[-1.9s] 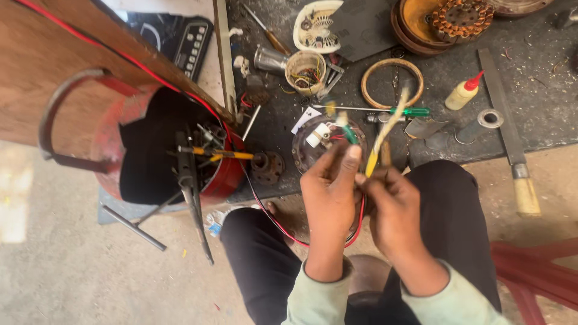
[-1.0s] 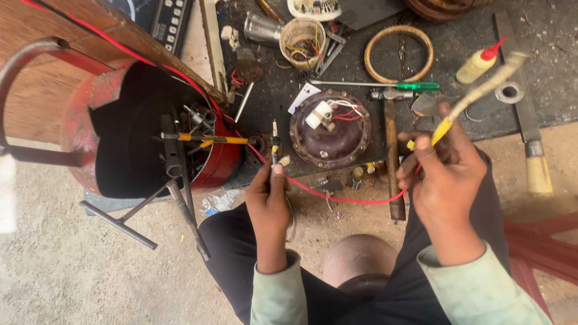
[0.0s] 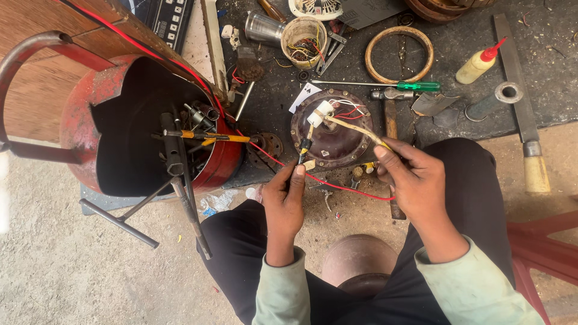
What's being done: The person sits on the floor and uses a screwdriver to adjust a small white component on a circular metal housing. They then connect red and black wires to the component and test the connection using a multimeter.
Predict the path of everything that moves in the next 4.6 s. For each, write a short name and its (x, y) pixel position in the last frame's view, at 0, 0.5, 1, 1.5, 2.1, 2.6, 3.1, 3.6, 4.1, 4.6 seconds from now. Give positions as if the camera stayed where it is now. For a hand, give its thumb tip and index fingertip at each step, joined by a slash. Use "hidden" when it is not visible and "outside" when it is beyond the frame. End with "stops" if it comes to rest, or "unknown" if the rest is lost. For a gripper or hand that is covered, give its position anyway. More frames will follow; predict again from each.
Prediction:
black test lead with green taped probe: (305, 148) (307, 148) (306, 149) (306, 148) (334, 154) (339, 150) (340, 149) (338, 149) (342, 148) (343, 146)
red test lead with yellow taped probe: (368, 135) (364, 139) (363, 138) (361, 140) (402, 133) (394, 136) (392, 136) (387, 146) (391, 139) (386, 127)
left hand: (302, 168)/(302, 160) (303, 170)/(303, 161) (302, 169)/(303, 161) (302, 170)/(303, 161) (344, 180)/(340, 170) (353, 170)/(345, 166) (353, 169)/(345, 165) (350, 169)/(343, 164) (354, 169)/(347, 163) (357, 166)/(350, 163)
right hand: (378, 152)/(377, 141) (373, 155)/(373, 143) (373, 156)/(373, 143) (371, 157)/(372, 144) (400, 147)/(402, 132) (393, 152)/(395, 140) (391, 154)/(392, 141) (391, 163)/(388, 148) (391, 155)/(396, 142) (385, 147)/(389, 137)

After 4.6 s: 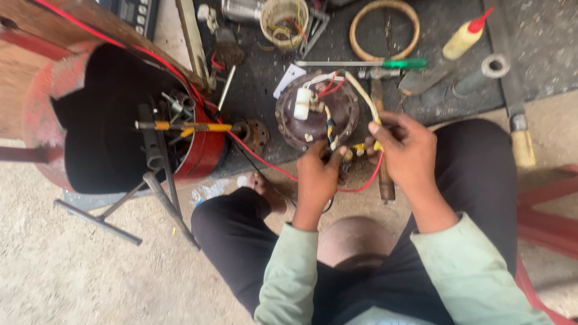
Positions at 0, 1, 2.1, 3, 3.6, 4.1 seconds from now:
black test lead with green taped probe: (330, 128) (330, 128) (330, 128) (329, 128) (324, 121) (296, 130)
red test lead with yellow taped probe: (372, 107) (366, 105) (368, 105) (372, 107) (358, 110) (321, 167)
left hand: (345, 149)/(338, 145) (345, 149)/(338, 145) (344, 147)/(337, 144) (344, 148)/(337, 144) (339, 144)/(337, 138) (307, 141)/(317, 138)
right hand: (372, 128)/(376, 117) (367, 125)/(373, 117) (367, 122)/(373, 114) (373, 125)/(379, 119) (361, 132)/(369, 129) (326, 160)/(328, 153)

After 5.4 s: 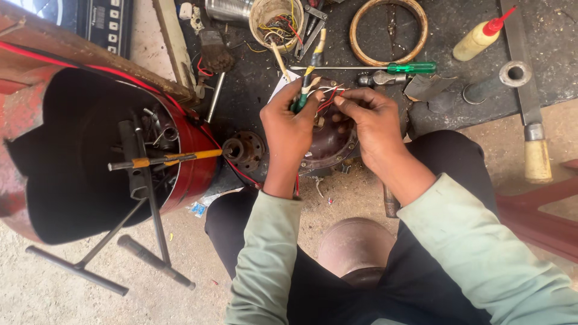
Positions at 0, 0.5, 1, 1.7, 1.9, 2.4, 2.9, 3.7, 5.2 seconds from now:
black test lead with green taped probe: (311, 70) (317, 69) (319, 67) (319, 68) (306, 65) (283, 80) (312, 74) (281, 76) (263, 78)
red test lead with yellow taped probe: (286, 74) (294, 73) (294, 70) (295, 69) (285, 71) (265, 93) (292, 77) (274, 81) (291, 132)
left hand: (318, 94)/(309, 81) (323, 93)/(320, 82) (324, 91)/(323, 84) (325, 94)/(321, 89) (321, 94)/(316, 83) (304, 107)/(291, 94) (324, 99)/(317, 85) (316, 100)/(307, 86) (306, 97)/(299, 87)

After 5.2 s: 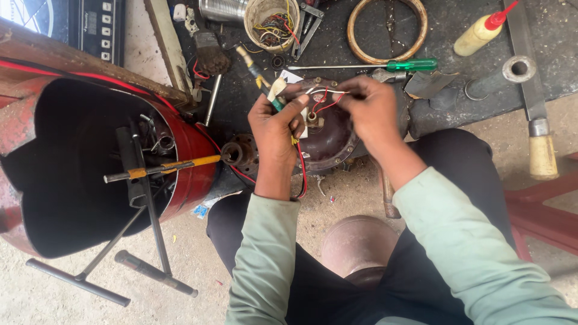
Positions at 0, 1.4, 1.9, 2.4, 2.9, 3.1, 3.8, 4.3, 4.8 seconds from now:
black test lead with green taped probe: (260, 81) (313, 91) (318, 93) (321, 92) (306, 81) (309, 80) (313, 78) (311, 78) (316, 78)
red test lead with yellow taped probe: (291, 135) (295, 95) (297, 91) (300, 86) stops
left hand: (305, 99)/(297, 89) (327, 114)/(324, 104) (328, 116)/(327, 106) (327, 116)/(327, 105) (328, 110)/(328, 107) (328, 111)/(323, 107) (328, 107)/(321, 106) stops
right hand: (334, 98)/(338, 88) (344, 123)/(342, 115) (343, 118)/(342, 109) (343, 119)/(336, 108) (338, 120)/(339, 111) (342, 111)/(343, 105) (332, 119)/(331, 116) (340, 117)/(340, 116) (353, 118)/(353, 114)

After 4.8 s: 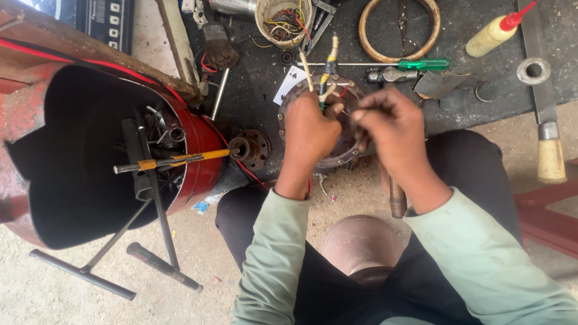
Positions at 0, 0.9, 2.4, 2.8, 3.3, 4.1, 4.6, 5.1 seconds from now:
black test lead with green taped probe: (327, 74) (322, 73) (316, 108) (316, 110) (315, 109) (281, 116) (275, 123) (280, 123)
red test lead with yellow taped probe: (309, 81) (305, 80) (363, 130) (364, 130) (363, 129) (384, 120) (341, 146) (332, 145)
left hand: (337, 105)/(328, 104) (337, 103)/(326, 104) (311, 128)/(305, 115) (308, 130)/(302, 119) (307, 131)/(302, 118) (282, 134)/(276, 122) (266, 145)/(261, 133) (271, 144)/(266, 133)
right hand: (364, 116)/(365, 112) (350, 115)/(351, 110) (362, 134)/(365, 140) (362, 133)/(364, 138) (362, 131)/(364, 136) (380, 123)/(391, 124) (340, 153)/(348, 147) (335, 153)/(338, 147)

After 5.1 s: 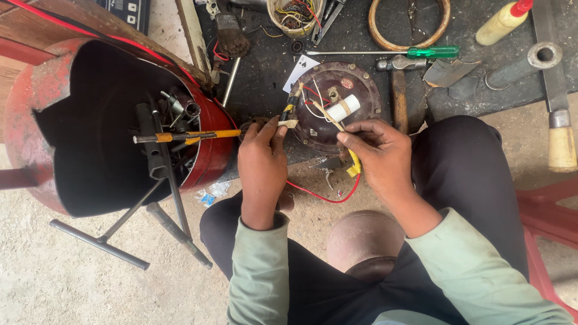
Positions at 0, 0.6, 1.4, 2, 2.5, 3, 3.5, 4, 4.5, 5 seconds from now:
black test lead with green taped probe: (290, 107) (287, 106) (284, 107) (291, 93) (292, 92) (235, 88) (261, 92) (280, 96) (277, 95) (283, 103)
red test lead with yellow taped probe: (340, 129) (338, 125) (383, 85) (347, 116) (346, 116) (432, 155) (407, 103) (395, 91) (379, 101) (383, 102)
left hand: (281, 127)/(276, 116) (279, 126)/(274, 118) (277, 130)/(274, 111) (273, 136)/(281, 98) (274, 130)/(281, 96) (246, 121)/(231, 98) (277, 120)/(276, 114) (294, 110)/(304, 106) (291, 106)/(302, 102) (288, 130)/(281, 111)
right hand: (343, 137)/(346, 131) (342, 135)/(343, 128) (384, 96)/(390, 90) (354, 130)/(352, 115) (350, 131)/(349, 116) (418, 154)/(439, 142) (406, 111)/(403, 106) (386, 100)/(383, 95) (374, 111)/(367, 107) (377, 113)/(378, 108)

